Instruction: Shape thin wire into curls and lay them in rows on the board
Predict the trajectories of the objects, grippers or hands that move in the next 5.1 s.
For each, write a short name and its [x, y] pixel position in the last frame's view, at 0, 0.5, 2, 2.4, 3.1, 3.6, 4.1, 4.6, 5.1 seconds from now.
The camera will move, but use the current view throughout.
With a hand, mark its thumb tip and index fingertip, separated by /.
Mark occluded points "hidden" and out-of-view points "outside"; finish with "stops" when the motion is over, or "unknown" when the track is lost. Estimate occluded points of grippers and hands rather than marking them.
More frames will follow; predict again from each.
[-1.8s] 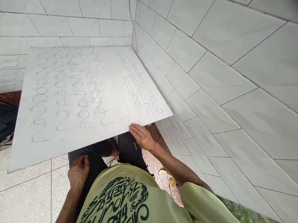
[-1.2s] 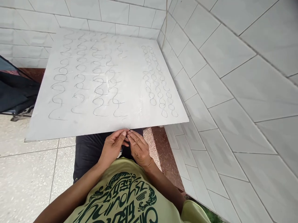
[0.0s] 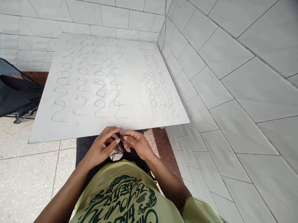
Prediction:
thin curled wire: [122, 141] [121, 137] [119, 135] stops
left hand: [118, 140]/[122, 130] [116, 138]/[120, 136] [116, 139]/[119, 135] [116, 138]/[118, 135] [116, 138]/[119, 133] [115, 134]/[115, 133] [115, 132]/[115, 131] [116, 136]/[117, 133] [117, 140]/[118, 138]
right hand: [124, 137]/[120, 135] [128, 135]/[126, 138] [122, 132]/[126, 137] [126, 128]/[123, 137] [122, 130]/[120, 139] [125, 130]/[122, 134] [125, 133]/[119, 136] [126, 135]/[120, 139] [126, 138]/[120, 141]

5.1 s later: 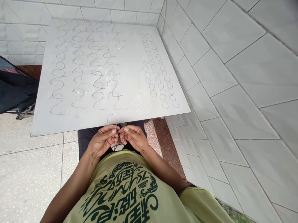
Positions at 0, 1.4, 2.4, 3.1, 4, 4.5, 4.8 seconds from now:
thin curled wire: [117, 125] [119, 131] [116, 136] [118, 130] [118, 133] [121, 130] [122, 129]
left hand: [117, 131]/[118, 128] [110, 123]/[115, 122] [112, 128]/[114, 130] [113, 127]/[115, 124] [114, 128]/[115, 123] [120, 132]/[116, 124] [119, 129]/[119, 124]
right hand: [125, 128]/[120, 132] [128, 128]/[123, 132] [122, 127]/[119, 135] [125, 126]/[120, 132] [125, 128]/[121, 133] [130, 124]/[126, 129] [130, 124]/[126, 129]

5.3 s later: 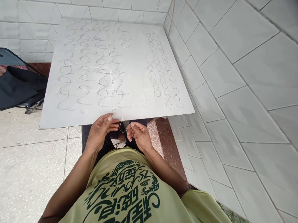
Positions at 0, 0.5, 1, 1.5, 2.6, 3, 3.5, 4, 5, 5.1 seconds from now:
thin curled wire: [121, 127] [117, 131] [121, 126] [125, 131] [125, 132] [128, 127] [125, 128] [123, 126] [135, 114] [137, 108]
left hand: [113, 117]/[115, 115] [116, 113]/[117, 117] [115, 116]/[117, 117] [125, 126]/[125, 130] [126, 131]/[127, 133] [127, 129]/[127, 131] [122, 126]/[123, 126] [120, 125]/[121, 126] [119, 128]/[121, 129] [117, 132]/[118, 133]
right hand: [132, 123]/[128, 129] [130, 126]/[126, 130] [134, 121]/[129, 126] [136, 122]/[128, 122] [130, 124]/[125, 125] [135, 113]/[128, 118] [131, 122]/[127, 131] [131, 119]/[125, 127] [139, 113]/[136, 117] [141, 108]/[138, 112]

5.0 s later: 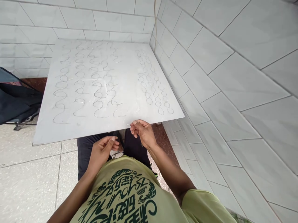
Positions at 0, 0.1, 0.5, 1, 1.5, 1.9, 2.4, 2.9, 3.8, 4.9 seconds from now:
thin curled wire: [130, 124] [132, 119] [129, 88] [120, 69] [116, 67] [119, 65] stops
thin curled wire: [142, 80] [142, 80] [142, 80] hidden hidden hidden [141, 75] [131, 85] [137, 111] [137, 132]
left hand: [116, 138]/[118, 139] [114, 142]/[116, 143] [91, 146]/[92, 147] [91, 143]/[92, 144] [91, 142]/[93, 145] [91, 142]/[92, 144] [92, 141]/[92, 143] [91, 142]/[91, 143] [93, 141]/[91, 143] [123, 136]/[122, 131]
right hand: [134, 122]/[132, 126] [135, 117]/[134, 121] [133, 87]/[133, 92] [123, 70]/[123, 71] [120, 68]/[119, 67] [125, 68]/[125, 69] [148, 71]/[146, 72] [131, 95]/[128, 90] [138, 126]/[139, 114] [138, 123]/[134, 125]

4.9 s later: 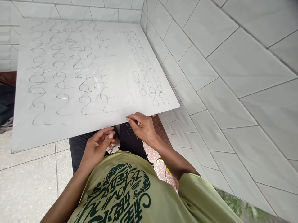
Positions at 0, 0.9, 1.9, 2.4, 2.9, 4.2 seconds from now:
thin curled wire: [130, 128] [113, 133] [116, 136] [118, 132] [117, 136] [116, 139]
left hand: [114, 135]/[114, 129] [123, 136]/[125, 138] [113, 131]/[114, 132] [118, 139]/[120, 137] [112, 132]/[113, 132] [112, 135]/[112, 134]
right hand: [130, 118]/[126, 121] [119, 133]/[118, 134] [122, 130]/[122, 132] [121, 126]/[122, 132] [123, 128]/[124, 131] [122, 135]/[124, 134]

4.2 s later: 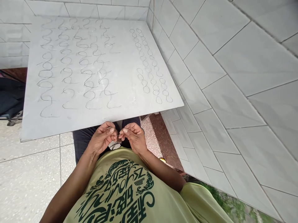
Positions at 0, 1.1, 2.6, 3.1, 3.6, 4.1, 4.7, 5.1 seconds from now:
thin curled wire: [118, 133] [118, 131] [122, 126] [120, 127] [116, 127] [119, 125] [114, 112] [118, 96]
left hand: [114, 129]/[114, 128] [109, 123]/[116, 126] [111, 114]/[116, 118] [112, 119]/[114, 116] [110, 116]/[114, 114] [108, 113]/[112, 109] [102, 106]/[105, 105] [95, 137]/[96, 135]
right hand: [124, 130]/[126, 129] [127, 131]/[128, 132] [132, 127]/[133, 128] [131, 127]/[132, 129] [127, 129]/[127, 132] [130, 127]/[128, 122] [123, 128]/[117, 128] [126, 106]/[125, 108]

